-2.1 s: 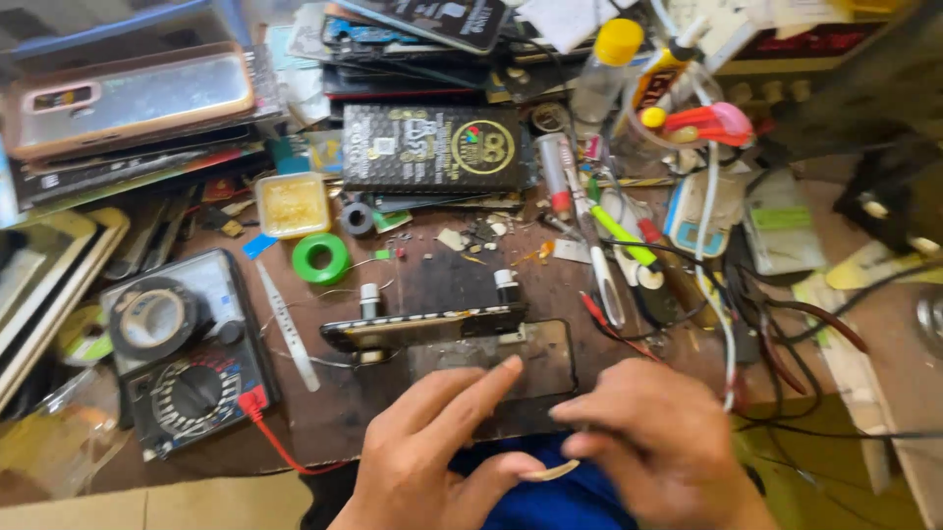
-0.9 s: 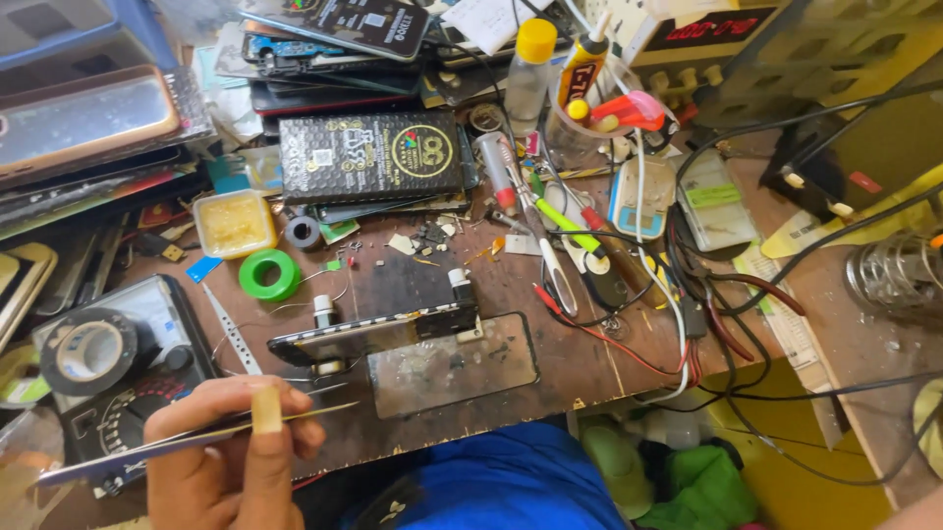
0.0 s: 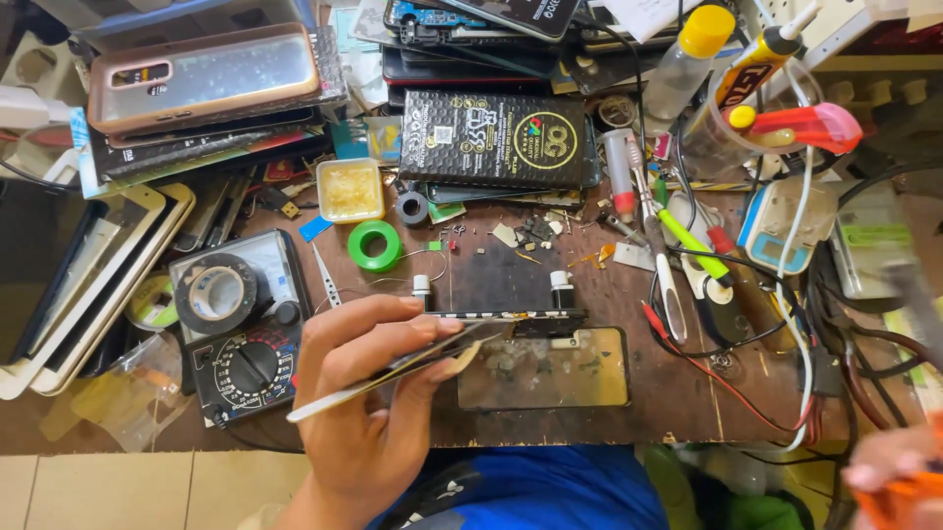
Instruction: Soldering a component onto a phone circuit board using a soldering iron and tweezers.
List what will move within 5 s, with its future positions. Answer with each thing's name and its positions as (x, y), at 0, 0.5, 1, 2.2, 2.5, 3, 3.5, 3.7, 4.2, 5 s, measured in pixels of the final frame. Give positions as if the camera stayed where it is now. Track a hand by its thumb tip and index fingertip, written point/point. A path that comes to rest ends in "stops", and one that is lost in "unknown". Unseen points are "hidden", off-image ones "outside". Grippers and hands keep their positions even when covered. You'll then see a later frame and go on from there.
metal tweezers: (395, 372) (408, 365) (409, 339) (431, 337) (431, 330) (435, 330) (435, 331) (434, 331) (439, 333) (430, 338)
orange soldering iron: (906, 498) (712, 417) (670, 427) (595, 447) stops
left hand: (440, 354)/(418, 335) (440, 341)/(433, 344) (444, 330)/(435, 322) (458, 321)/(448, 317) (461, 317)/(455, 313) (463, 316)/(456, 313) (463, 315)/(459, 314) (462, 316)/(459, 315) (464, 314)/(458, 316) (460, 319)/(449, 321)
right hand: (887, 483)/(904, 468) (712, 486)/(686, 460) (657, 472)/(629, 470) (583, 451)/(582, 398) (581, 447)/(577, 400) (582, 442)/(577, 424) (583, 443)/(576, 427) (582, 444)/(577, 421) (584, 444)/(578, 422) (583, 449)/(586, 435)

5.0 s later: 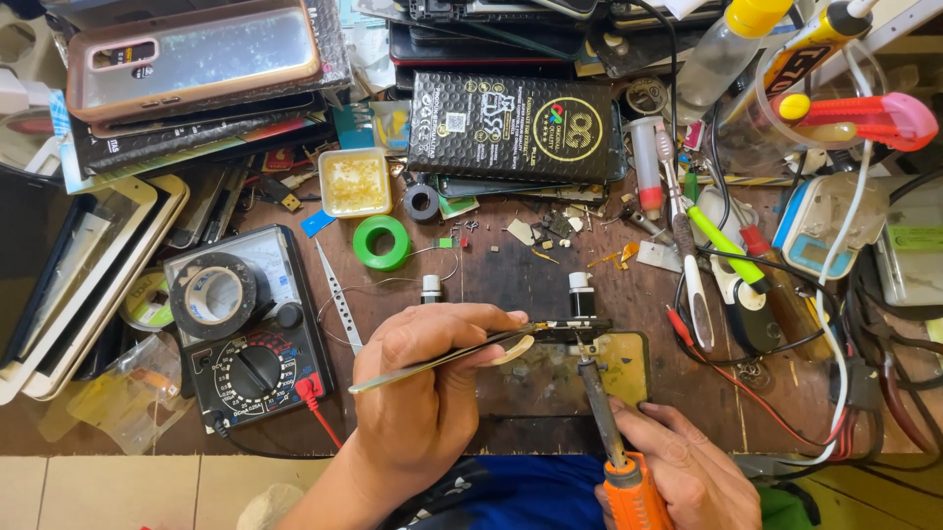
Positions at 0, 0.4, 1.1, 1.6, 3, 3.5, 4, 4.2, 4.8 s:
orange soldering iron: (622, 465) (618, 471) (608, 466) (604, 466) (594, 468) stops
left hand: (479, 336)/(468, 341) (474, 329)/(482, 329) (485, 326)/(483, 326) (482, 329)/(482, 331) stops
right hand: (605, 466)/(608, 451) (602, 483)/(599, 440) (595, 481)/(593, 439) (597, 476)/(587, 420) (585, 500)/(598, 396) (584, 507)/(580, 422) (581, 514)/(574, 434) (582, 511)/(574, 444) (582, 508)/(575, 445)

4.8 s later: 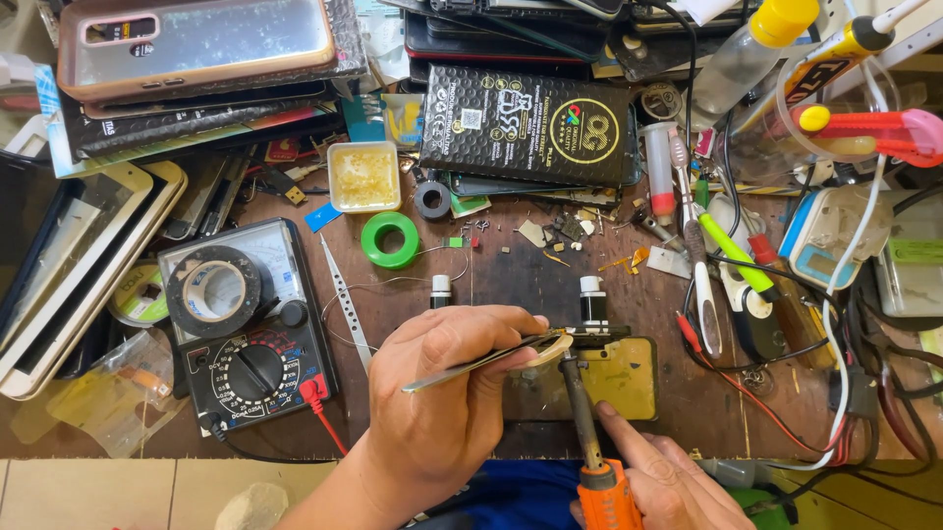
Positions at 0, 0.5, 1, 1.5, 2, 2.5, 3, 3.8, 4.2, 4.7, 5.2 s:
orange soldering iron: (595, 470) (595, 469) (595, 470) (595, 470) (609, 472) (632, 473) (621, 473) (601, 469) (598, 470) (658, 474) (643, 469)
right hand: (585, 511)/(578, 448) (579, 510)/(599, 400) (578, 505)/(603, 396) (578, 508)/(604, 395) (585, 510)/(601, 426) (603, 504)/(596, 399) (594, 509)/(602, 404) (594, 493)/(602, 438) (585, 512)/(595, 390) (636, 514)/(593, 428) (630, 511)/(591, 421)

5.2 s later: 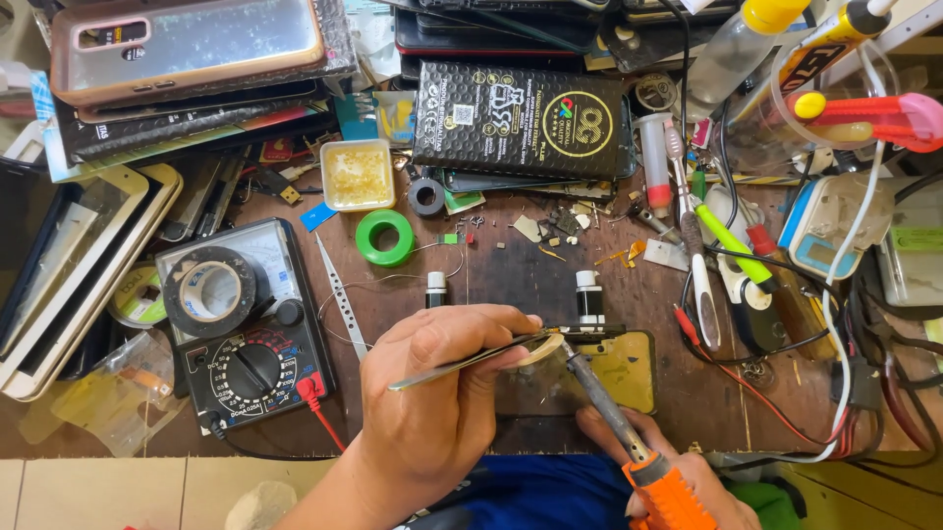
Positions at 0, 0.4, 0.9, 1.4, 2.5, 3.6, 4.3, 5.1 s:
right hand: (632, 507)/(591, 417) (623, 483)/(609, 412) (618, 498)/(608, 417) (617, 499)/(608, 415) (635, 509)/(591, 416) (634, 505)/(586, 416) (628, 509)/(582, 416) (617, 512)/(582, 420)

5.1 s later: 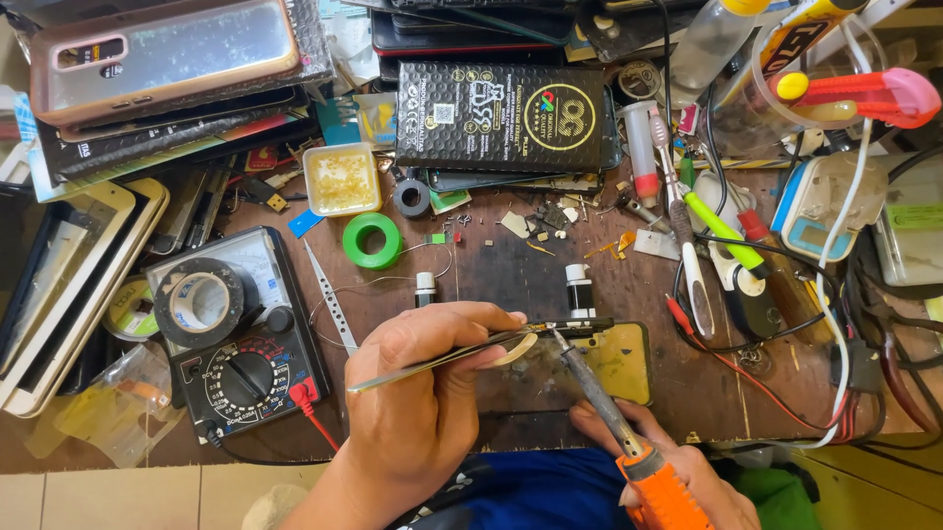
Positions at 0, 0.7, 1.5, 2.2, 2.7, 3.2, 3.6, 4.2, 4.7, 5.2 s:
metal tweezers: (446, 358) (351, 435) (359, 450) (445, 421) (397, 435) (400, 406) (421, 355) (442, 348) stops
orange soldering iron: (639, 459) (821, 419) (821, 305) hidden hidden (796, 242) (718, 239) (705, 240) stops
left hand: (480, 337)/(469, 335) (400, 407)/(406, 396) (423, 417)/(392, 402) (462, 429)/(435, 411) (447, 411)/(423, 404) (450, 381)/(426, 380) (481, 348)/(448, 326) (487, 336)/(452, 327) (497, 334)/(457, 330) (498, 336)/(458, 332)
right hand: (620, 505)/(583, 414) (811, 486)/(748, 435) (829, 344)/(919, 310) unknown

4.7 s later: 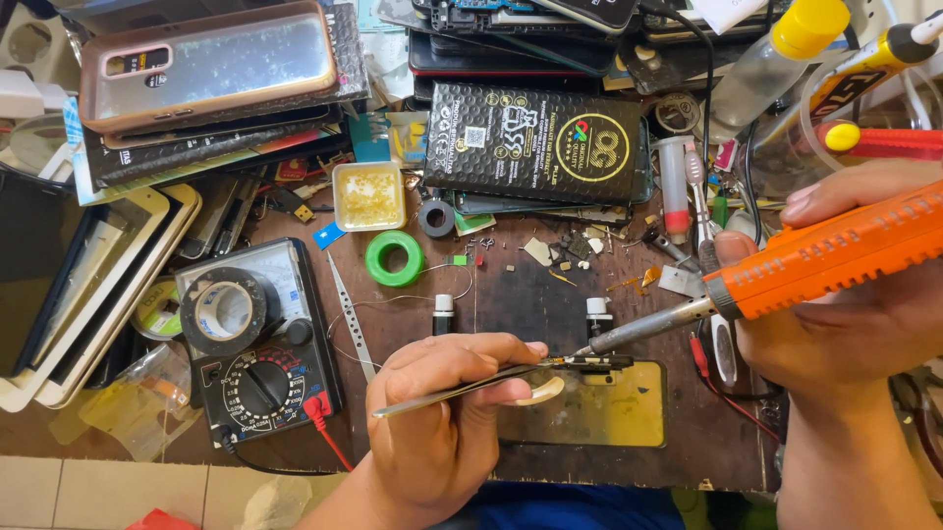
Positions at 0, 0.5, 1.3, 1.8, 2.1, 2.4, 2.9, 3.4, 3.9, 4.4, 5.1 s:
orange soldering iron: (734, 293) (733, 292) (729, 293) (724, 296) (724, 298) (726, 297) (719, 300) (718, 301) stops
right hand: (736, 223)/(806, 214) (736, 220)/(810, 218) (728, 225)/(804, 220) (727, 231)/(799, 221) (723, 232)/(802, 220) (727, 230)/(802, 221) (718, 235)/(796, 229) (715, 238)/(795, 231) (713, 238)/(794, 231) (713, 236)/(795, 230) (723, 239)/(803, 233)

